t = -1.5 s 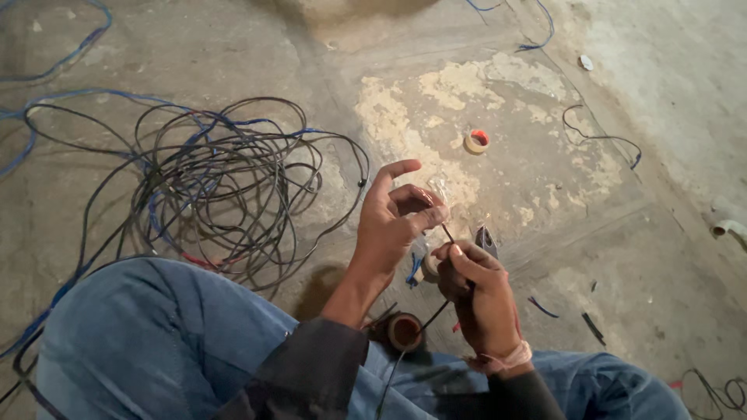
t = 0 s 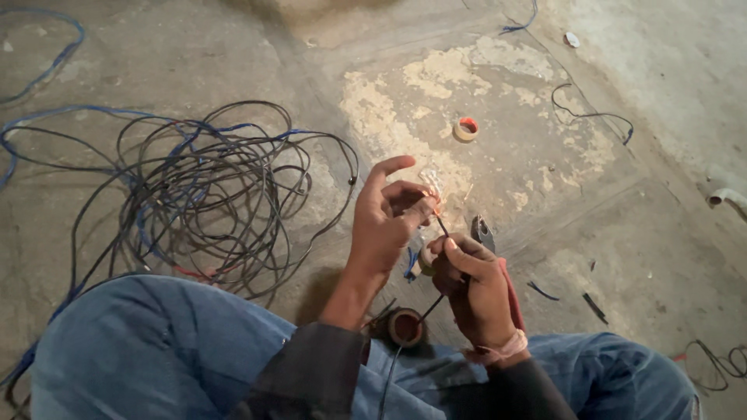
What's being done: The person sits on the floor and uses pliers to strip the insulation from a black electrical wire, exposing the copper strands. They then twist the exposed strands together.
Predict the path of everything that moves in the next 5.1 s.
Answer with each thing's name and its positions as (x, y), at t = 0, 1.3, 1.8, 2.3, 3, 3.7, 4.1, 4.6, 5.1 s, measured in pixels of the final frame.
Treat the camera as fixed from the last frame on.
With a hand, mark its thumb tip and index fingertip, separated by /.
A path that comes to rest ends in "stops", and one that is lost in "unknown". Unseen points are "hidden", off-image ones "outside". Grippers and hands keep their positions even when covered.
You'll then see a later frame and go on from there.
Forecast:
left hand: (431, 203)/(413, 161) (431, 192)/(429, 187) (426, 191)/(426, 194) (421, 191)/(421, 186) (428, 195)/(408, 166) (447, 234)/(423, 186) (430, 208)/(410, 171) (456, 226)/(438, 194) (459, 222)/(471, 222)
right hand: (450, 240)/(434, 250) (470, 234)/(450, 248) (463, 235)/(451, 253) (467, 230)/(457, 253) (460, 238)/(444, 248) (476, 229)/(461, 245) (471, 230)/(452, 243) (477, 232)/(459, 244) (465, 236)/(462, 247)

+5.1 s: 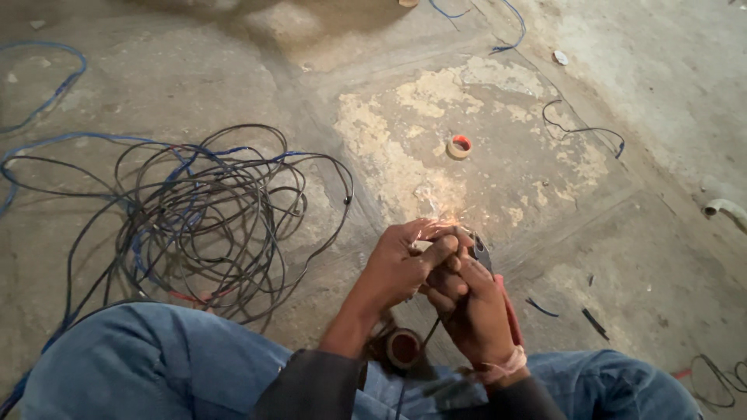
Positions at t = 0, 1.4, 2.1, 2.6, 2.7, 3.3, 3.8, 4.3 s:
black wire with stripped copper end: (437, 322) (426, 259) (416, 258) (400, 262) (403, 261) (438, 253) (414, 266) (421, 259)
left hand: (452, 241)/(465, 241) (415, 217)/(426, 222) (394, 205)/(403, 205) (374, 203)/(382, 218) (375, 199)/(383, 210) (436, 224)/(440, 223) (410, 212)/(412, 217) (413, 211)/(413, 213)
right hand: (460, 254)/(456, 265) (429, 268)/(428, 281) (422, 265)/(421, 290) (411, 266)/(411, 291) (414, 265)/(413, 292) (444, 264)/(439, 277) (421, 271)/(419, 291) (432, 261)/(419, 278)

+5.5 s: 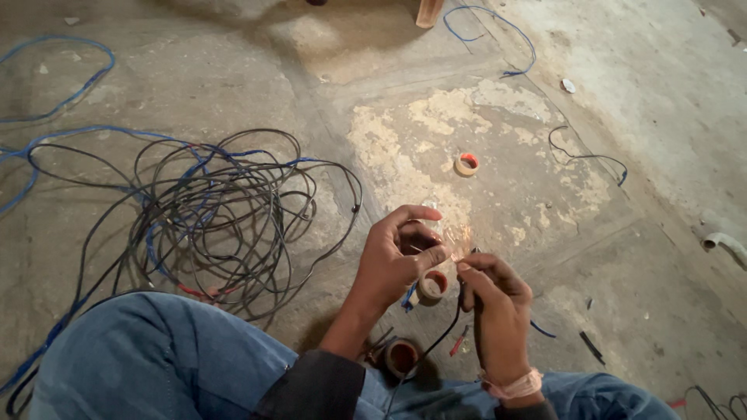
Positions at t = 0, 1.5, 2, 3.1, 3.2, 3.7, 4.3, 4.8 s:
black wire with stripped copper end: (459, 309) (463, 325) (462, 326) (451, 320) (453, 320) (454, 328) (459, 321) (469, 315)
left hand: (447, 251)/(439, 219) (454, 256)/(438, 216) (448, 251)/(433, 214) (446, 250)/(433, 217) (441, 252)/(432, 218) (440, 256)/(433, 214) (428, 239)/(411, 201) (437, 242)/(436, 238)
right hand: (467, 269)/(460, 265) (484, 265)/(476, 258) (457, 272)/(447, 266) (455, 269)/(444, 268) (447, 268)/(436, 272) (439, 282)/(429, 284) (468, 261)/(450, 267) (473, 261)/(471, 258)

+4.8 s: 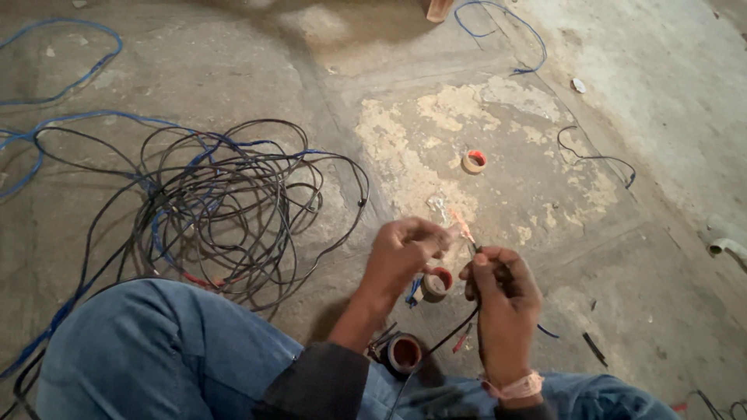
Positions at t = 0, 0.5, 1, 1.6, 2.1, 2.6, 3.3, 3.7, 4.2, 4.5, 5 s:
black wire with stripped copper end: (475, 312) (460, 330) (457, 348) (446, 321) (459, 322) (449, 311) (457, 312) (452, 318) (466, 318) (460, 313) (464, 308)
left hand: (445, 237)/(444, 233) (458, 247)/(452, 248) (441, 220)/(444, 223) (449, 238)/(443, 240) (447, 225)/(453, 232) (463, 246)/(459, 247) (465, 254)/(461, 253) (462, 246)/(460, 242) (462, 252)/(461, 247) (462, 245)/(463, 243) (461, 246)/(456, 242)
right hand: (482, 258)/(478, 254) (466, 261)/(455, 265) (462, 265)/(448, 279) (438, 280)/(428, 273) (445, 277)/(435, 276) (464, 268)/(459, 258) (489, 262)/(476, 261) (470, 266)/(460, 265) (467, 269)/(465, 265) (467, 266)/(457, 264) (472, 266)/(466, 259)

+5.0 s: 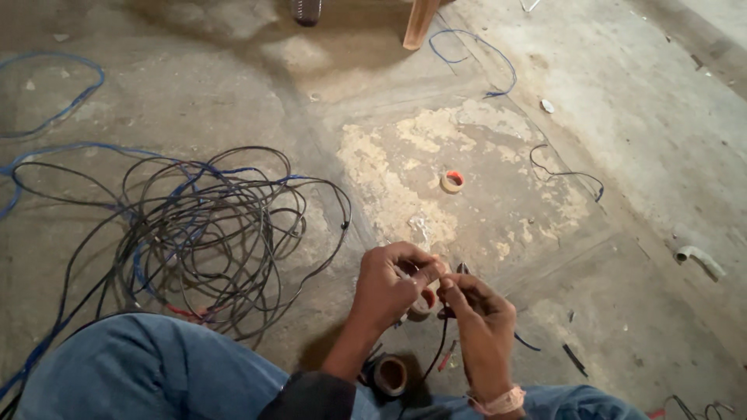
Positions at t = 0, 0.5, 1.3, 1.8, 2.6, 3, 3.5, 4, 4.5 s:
black wire with stripped copper end: (445, 327) (444, 325) (449, 328) (439, 330) (443, 343) (444, 340) (437, 345) (435, 340) (438, 335)
left hand: (439, 267)/(435, 263) (443, 274)/(437, 270) (439, 270)/(438, 270) (437, 269)/(437, 267) (432, 269)/(424, 234) (435, 270)/(424, 236) (437, 275)/(430, 238) (439, 275)/(434, 244) (437, 273)/(435, 253)
right hand: (451, 285)/(445, 278) (455, 282)/(444, 278) (466, 279)/(452, 286) (447, 285)/(437, 287) (443, 289)/(435, 285) (451, 286)/(441, 291) (452, 282)/(440, 290) (454, 280)/(440, 296) (448, 286)/(438, 288)

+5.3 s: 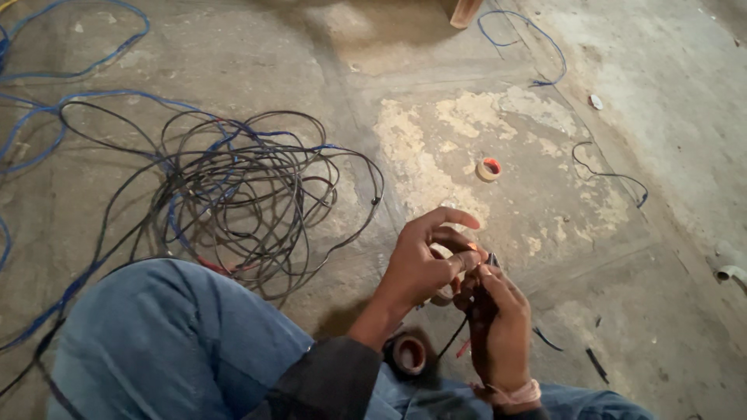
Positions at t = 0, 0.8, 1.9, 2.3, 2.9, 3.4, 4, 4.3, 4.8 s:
left hand: (473, 259)/(475, 228) (475, 248)/(463, 227) (480, 260)/(466, 222) (475, 258)/(466, 217) (478, 256)/(465, 218) (480, 262)/(469, 218) (477, 261)/(468, 227) (466, 254)/(457, 227) (464, 259)/(455, 231)

